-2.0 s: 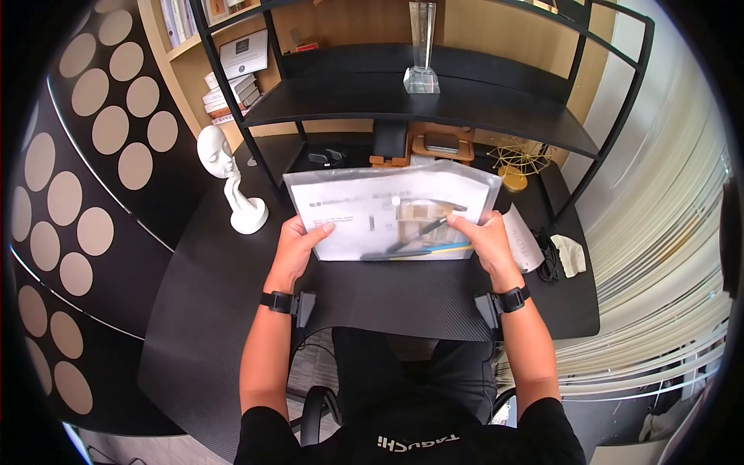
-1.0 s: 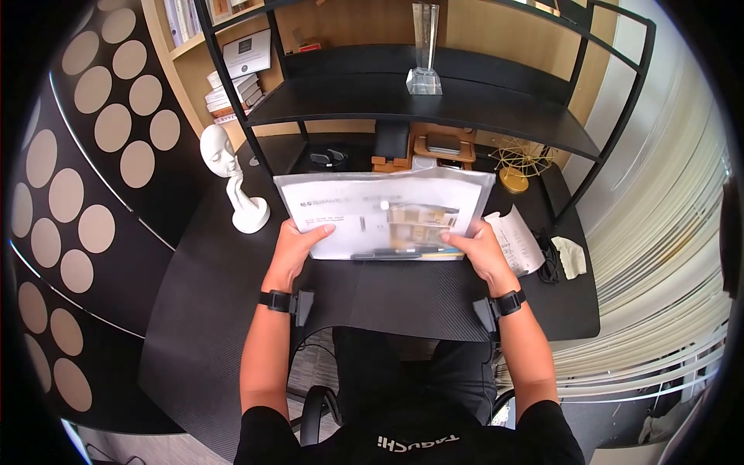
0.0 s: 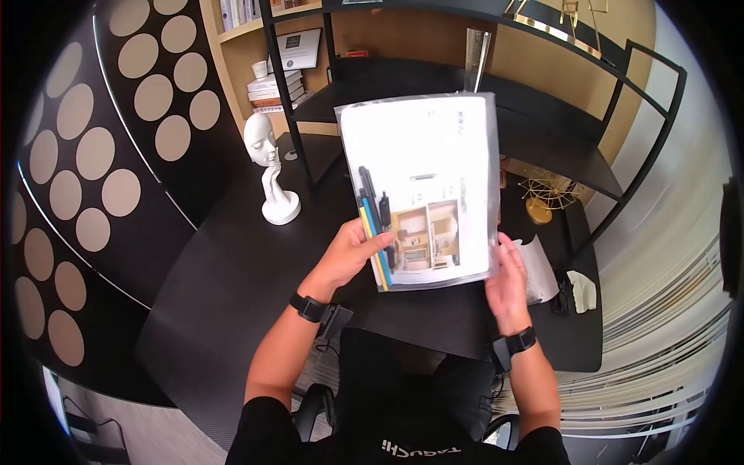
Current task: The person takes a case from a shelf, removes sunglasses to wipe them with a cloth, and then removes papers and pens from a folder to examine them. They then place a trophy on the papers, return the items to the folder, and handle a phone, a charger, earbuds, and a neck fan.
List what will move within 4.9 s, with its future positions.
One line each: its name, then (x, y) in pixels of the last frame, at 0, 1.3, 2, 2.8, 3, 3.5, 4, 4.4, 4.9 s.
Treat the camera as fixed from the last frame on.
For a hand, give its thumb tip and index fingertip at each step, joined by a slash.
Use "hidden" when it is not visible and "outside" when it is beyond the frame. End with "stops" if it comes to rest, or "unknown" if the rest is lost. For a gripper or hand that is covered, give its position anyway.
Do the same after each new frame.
clear plastic folder with papers and pens: (421, 192) (438, 214) (396, 186) (445, 217) (446, 211) (431, 200) (414, 190) (444, 207) (436, 220)
left hand: (391, 235)/(398, 225) (406, 264)/(408, 246) (389, 255)/(403, 231) (404, 265)/(407, 249) (404, 263)/(409, 249) (407, 257)/(411, 243) (412, 250)/(418, 234) (362, 223)/(369, 214) (366, 239)/(370, 235)
right hand: (498, 249)/(495, 234) (470, 265)/(469, 253) (442, 256)/(446, 234) (475, 253)/(472, 243) (478, 251)/(475, 241) (475, 253)/(473, 244) (458, 264)/(451, 256) (502, 241)/(501, 233) (497, 244)/(493, 239)

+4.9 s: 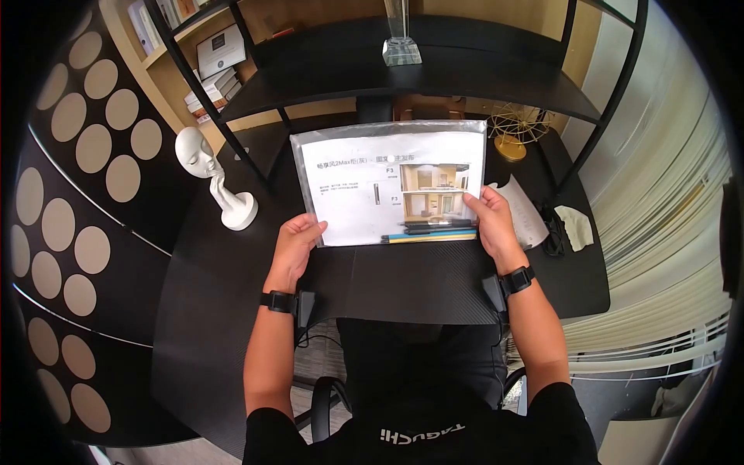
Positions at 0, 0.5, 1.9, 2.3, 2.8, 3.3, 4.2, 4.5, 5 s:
clear plastic folder with papers and pens: (392, 185) (390, 183) (521, 90) (514, 76) stops
grey glasses case: (523, 215) (523, 215) (523, 215) (523, 215) (523, 215) (523, 215) (412, 215) stops
black sunglasses: (555, 232) (555, 232) (555, 232) (555, 232) (555, 232) (555, 232) (555, 232) (547, 221) (487, 220)
left hand: (324, 224)/(327, 218) (324, 221)/(327, 217) (457, 96)/(437, 78) (451, 74)/(436, 65) (463, 83)/(441, 76) (433, 158)/(433, 154) (372, 220)/(375, 210) (367, 219)/(372, 212) (379, 225)/(386, 220)
right hand: (467, 195)/(461, 190) (469, 194)/(462, 189) (608, 126)/(607, 121) (600, 117)/(599, 107) (593, 112)/(592, 108) (576, 187)/(576, 183) (437, 229)/(451, 224) (538, 215)/(549, 204) (494, 218)/(499, 209)

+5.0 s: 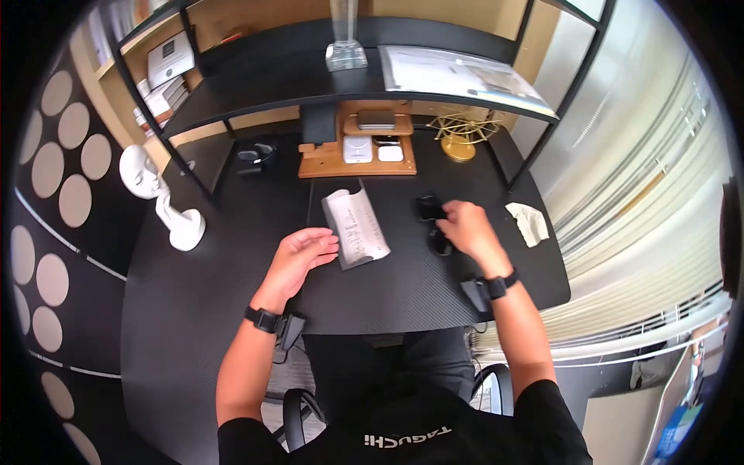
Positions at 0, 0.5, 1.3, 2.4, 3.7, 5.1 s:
grey glasses case: (356, 227) (363, 221) (339, 211) stops
black sunglasses: (436, 224) (420, 217) (420, 217) (332, 245) (364, 266) (314, 235)
cream cleaning cloth: (529, 223) (516, 211) (436, 203) (344, 251) (375, 248) (352, 256)
left hand: (325, 239)/(331, 232) (351, 256)/(362, 239) (349, 259)/(360, 250) (337, 241)/(343, 229) (367, 281)/(367, 276) (312, 223)/(323, 230)
right hand: (444, 222)/(448, 213) (508, 222)/(516, 211) (455, 182)/(452, 180) (357, 246)/(357, 240) (375, 236)/(375, 228) (360, 259)/(349, 240)

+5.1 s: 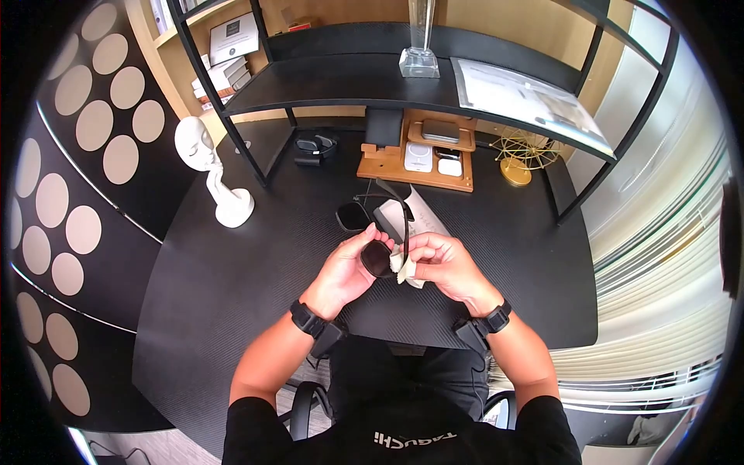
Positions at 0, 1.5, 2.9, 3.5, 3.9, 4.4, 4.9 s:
black sunglasses: (366, 237) (368, 262) (390, 276) (382, 277) (383, 274) (376, 251) (373, 250)
cream cleaning cloth: (406, 266) (491, 202) (403, 260) (397, 257) (402, 253) (387, 280) (390, 283)
left hand: (368, 225)/(378, 234) (376, 263)/(382, 263) (400, 272)/(408, 274) (392, 273)/(403, 272) (392, 268)/(403, 269) (384, 243)/(395, 250) (382, 246)/(392, 246)
right hand: (409, 269)/(402, 248) (514, 195)/(510, 187) (412, 269)/(400, 254) (407, 276)/(388, 262) (415, 262)/(401, 250) (408, 289)/(384, 286) (417, 292)/(384, 291)

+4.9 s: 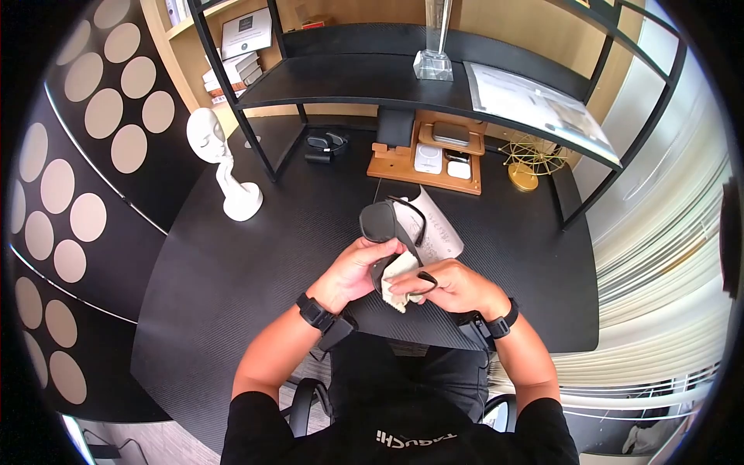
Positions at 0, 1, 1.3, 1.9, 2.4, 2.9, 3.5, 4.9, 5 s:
black sunglasses: (382, 248) (386, 251) (398, 254) (414, 271) (415, 252) (408, 234) (374, 209) (393, 229) (386, 221)
cream cleaning cloth: (400, 280) (461, 232) (449, 249) (458, 239) (450, 213) (467, 200) (435, 236) (452, 235) (469, 235)
left hand: (393, 243)/(402, 244) (399, 249)/(403, 253) (408, 260)/(411, 262) (393, 264)/(412, 282) (409, 255)/(424, 261) (400, 238)/(417, 243) (358, 205)/(381, 205) (379, 224)/(395, 233) (372, 219)/(388, 226)
right hand: (426, 290)/(394, 288) (478, 224)/(464, 214) (445, 238)/(443, 228) (446, 238)/(446, 227) (440, 258)/(436, 234) (462, 238)/(459, 205) (438, 257)/(436, 250) (462, 218)/(454, 218) (466, 215)/(459, 215)

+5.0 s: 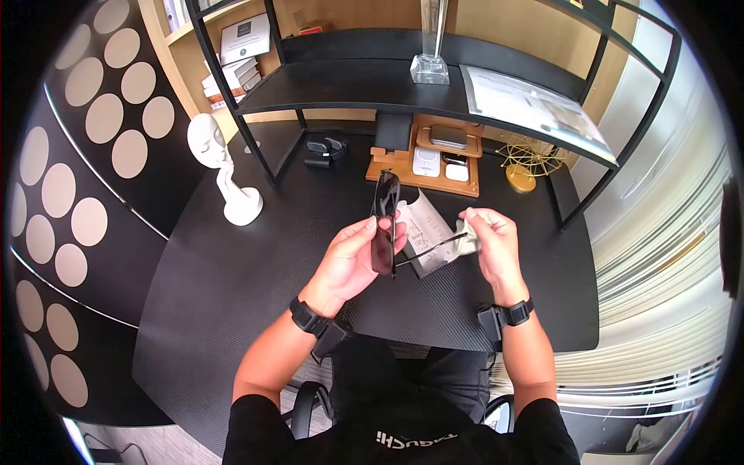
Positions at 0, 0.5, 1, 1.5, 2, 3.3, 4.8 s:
black sunglasses: (385, 223) (412, 250) (399, 234) (413, 266) (415, 272) (420, 246) (421, 255)
cream cleaning cloth: (467, 236) (444, 242) (454, 258) (430, 283) (433, 273) (419, 249) (420, 258)
left hand: (371, 222)/(387, 228) (398, 242)/(413, 252) (388, 228)/(403, 234) (414, 258)/(427, 257) (412, 254)/(426, 253) (412, 252)/(424, 247) (414, 266)/(420, 253)
right hand: (464, 216)/(456, 217) (457, 225)/(442, 215) (465, 220)/(455, 204) (425, 250)/(417, 222) (416, 244)/(417, 222) (468, 212)/(469, 203) (441, 236)/(440, 225)

